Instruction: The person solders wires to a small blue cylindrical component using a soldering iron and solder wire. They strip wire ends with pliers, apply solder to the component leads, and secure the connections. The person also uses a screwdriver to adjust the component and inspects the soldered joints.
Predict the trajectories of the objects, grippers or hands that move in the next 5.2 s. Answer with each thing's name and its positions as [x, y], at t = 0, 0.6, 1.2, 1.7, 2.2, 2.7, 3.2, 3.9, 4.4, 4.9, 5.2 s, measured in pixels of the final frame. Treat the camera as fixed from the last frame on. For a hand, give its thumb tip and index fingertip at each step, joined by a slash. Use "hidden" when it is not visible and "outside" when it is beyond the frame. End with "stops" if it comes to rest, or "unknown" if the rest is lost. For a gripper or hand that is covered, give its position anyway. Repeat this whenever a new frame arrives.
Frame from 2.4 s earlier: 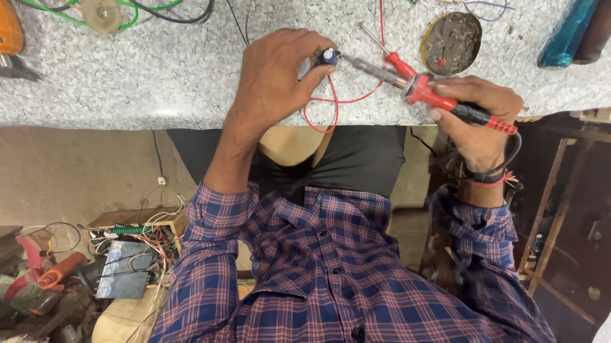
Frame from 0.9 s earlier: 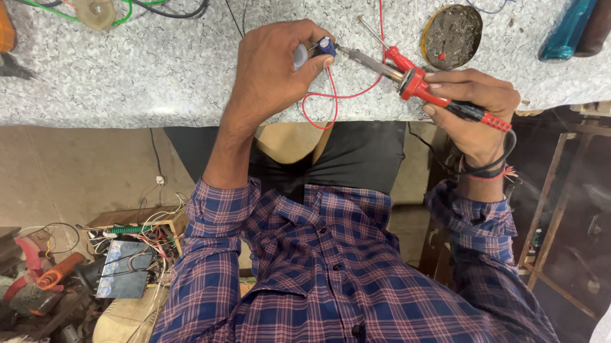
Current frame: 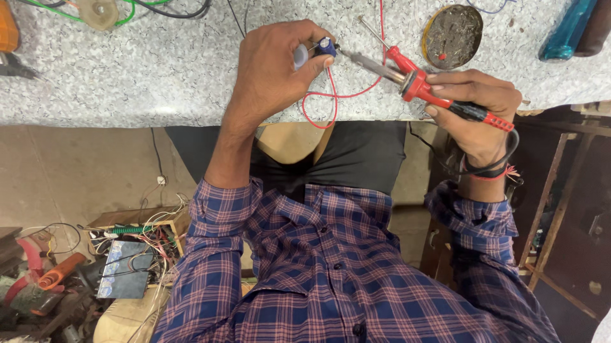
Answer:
red soldering iron: [422, 90] [457, 79] hidden hidden hidden hidden hidden hidden hidden hidden hidden
blue capacitor assembly with wires: [326, 47] [326, 52] [322, 56] [289, 28] [294, 36] [343, 39] [345, 14] [356, 50] [355, 70] [346, 73] [345, 90]
small solder wire spool: [299, 57] [290, 62] [288, 67] [295, 72] [303, 78] [311, 85] [310, 63] [307, 71] [307, 95] hidden hidden
thin black wire: [236, 19] [238, 17] [231, 14] [218, 3] [228, 20] [240, 35] [236, 23] [229, 9] [227, 16] [256, 24] [267, 32]
thin red wire: [329, 97] [324, 92] [324, 98] [291, 105] [290, 102] [315, 117] [317, 100] [347, 105] [366, 86] [355, 93] [299, 67]
left hand: [331, 59]/[326, 48] [327, 64]/[331, 41] [321, 71]/[328, 47] [283, 45]/[302, 29] [276, 47]/[308, 37] [329, 38]/[352, 42] [321, 5]/[337, 38] [364, 67]/[353, 35] [360, 86]/[360, 47] [344, 88]/[353, 54] [339, 94]/[353, 74]
right hand: [430, 108]/[437, 92] [468, 103]/[483, 84] unknown

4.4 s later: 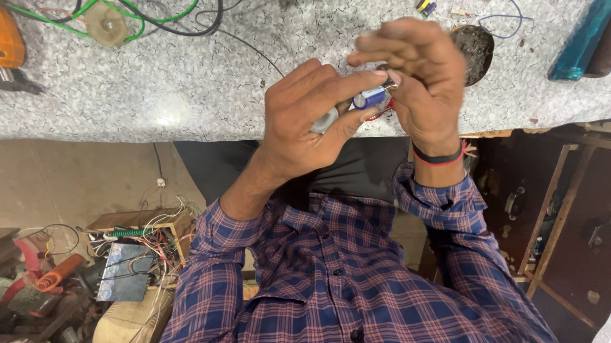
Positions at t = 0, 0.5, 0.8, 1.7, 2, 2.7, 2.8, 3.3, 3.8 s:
blue capacitor assembly with wires: [371, 96] [361, 97] [359, 113] [261, 61] [211, 50] [223, 60] [227, 60] [192, 61] [192, 58]
small solder wire spool: [324, 121] hidden hidden [242, 106] [199, 99] [222, 111] [227, 111] [181, 92] [186, 92]
thin black wire: [243, 42] [267, 52] [273, 66] [394, 48] [377, 30] [290, 145] [291, 140] [203, 129] hidden
thin red wire: [382, 112] [370, 117] [313, 89] [331, 101] [286, 78] [280, 92] [287, 89] [310, 54] [364, 36]
left hand: [376, 113]/[380, 77] [358, 111]/[370, 81] [352, 115]/[369, 100] [272, 75]/[254, 50] [223, 63]/[205, 38] [224, 72]/[229, 48] [228, 72]/[232, 50] [204, 65]/[187, 54] [202, 67]/[182, 58]
right hand: [391, 75]/[386, 44] [377, 51]/[331, 58] [358, 78]/[328, 56] outside outside [327, 44]/[345, 22] [328, 36]/[343, 23] [402, 17]/[410, 19] [524, 12]/[520, 23]

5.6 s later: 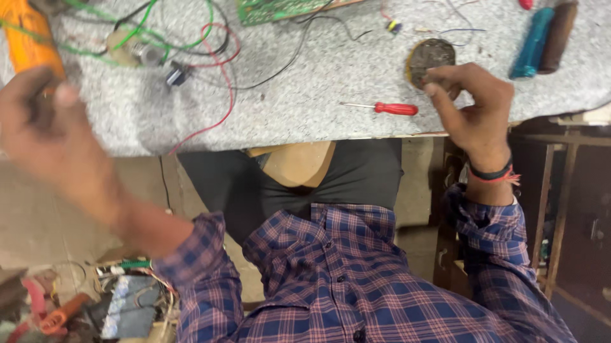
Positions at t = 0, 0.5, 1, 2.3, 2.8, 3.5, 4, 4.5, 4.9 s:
red-handled pliers: [526, 4] [545, 5] [566, 5] [352, 69] [327, 63] [404, 39] [364, 28] stops
thin black wire: [291, 59] [291, 59] [258, 94] [221, 130] [229, 109] [156, 75] [167, 82] [215, 101] [221, 104]
left hand: [73, 89]/[49, 74] [352, 48]/[344, 4] [348, 52]/[356, 36] [331, 80]/[328, 74] [311, 44]/[306, 74] [245, 35]/[240, 67] [275, 33]/[263, 77] [311, 47]/[294, 81] [311, 48]/[292, 85]

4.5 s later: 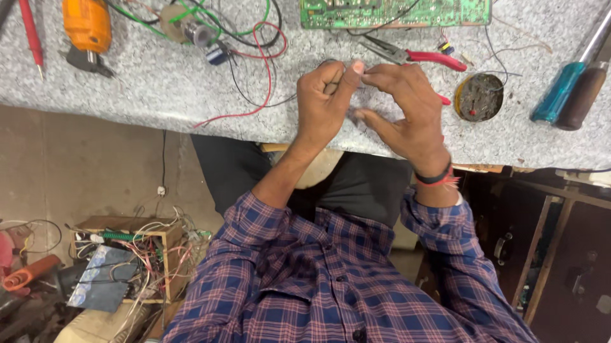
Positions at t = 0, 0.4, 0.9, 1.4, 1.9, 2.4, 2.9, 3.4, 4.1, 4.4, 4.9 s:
left hand: [357, 65]/[332, 93] [357, 67]/[329, 97] [354, 65]/[332, 96] [360, 71]/[342, 95] [361, 70]/[336, 93] [357, 71]/[334, 97] [357, 71]/[335, 96] [356, 73]/[340, 97] [366, 68]/[348, 93] [362, 69]/[345, 94] [368, 67]/[352, 84]
right hand: [364, 107]/[375, 84] [373, 91]/[381, 84] [386, 87]/[393, 86] [371, 94]/[379, 90] [376, 91]/[382, 87] outside/[586, 334] outside/[576, 319] [372, 104]/[384, 88] [403, 83]/[404, 84] [381, 94]/[417, 59] [381, 78]/[409, 59]

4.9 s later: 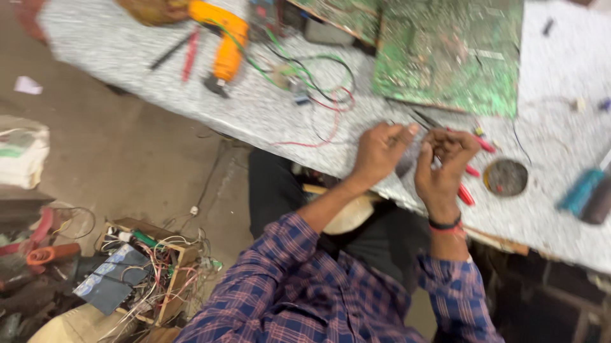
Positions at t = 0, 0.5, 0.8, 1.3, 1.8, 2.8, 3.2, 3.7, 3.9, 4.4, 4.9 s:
thin black wire: [339, 143] [345, 139] [349, 139] [350, 134] [349, 131] [354, 128] [359, 126] [356, 125] [370, 122] [361, 129] [353, 140]
left hand: [416, 129]/[399, 143] [413, 122]/[405, 127] [411, 144]/[417, 125] [407, 136]/[407, 130] [402, 129]/[401, 123] [407, 135]/[407, 128] [409, 138]/[408, 131] [414, 133]/[409, 123] [419, 135]/[414, 125] [423, 141]/[418, 131] [407, 148]/[402, 142]
right hand: [424, 141]/[449, 129] [428, 128]/[455, 115] [428, 128]/[452, 116] [427, 125]/[450, 119] [405, 126]/[411, 120] [414, 128]/[418, 127] [423, 125]/[424, 126] [420, 127]/[442, 109] [425, 130]/[449, 109] [427, 134]/[445, 129] [419, 147]/[446, 134]

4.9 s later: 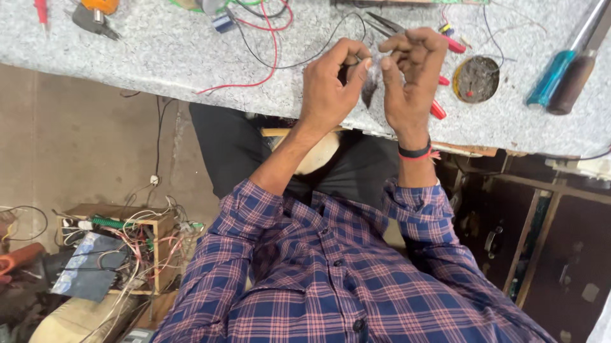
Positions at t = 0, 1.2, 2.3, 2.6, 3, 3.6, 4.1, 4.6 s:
blue capacitor assembly with wires: [223, 23] [223, 23] [223, 23] [229, 5] [227, 9] [227, 8] outside [248, 1]
thin black wire: [305, 63] [315, 54] [318, 51] [318, 51] [318, 51] [319, 48] [317, 56] [317, 60]
thin red wire: [275, 48] [275, 48] [275, 48] [275, 48] [275, 48] [273, 34] [272, 30] [280, 39]
left hand: [369, 61]/[362, 55] [368, 65]/[365, 56] [237, 18]/outside [236, 15]/outside [226, 21]/outside [234, 15]/outside [241, 10]/outside [251, 19]/outside
right hand: [383, 57]/[411, 34] [381, 55]/[404, 40] [374, 61]/[390, 37] [377, 59]/[389, 41] [384, 53]/[398, 39] [384, 51]/[400, 39] [399, 48]/[422, 35] [399, 48]/[424, 34]

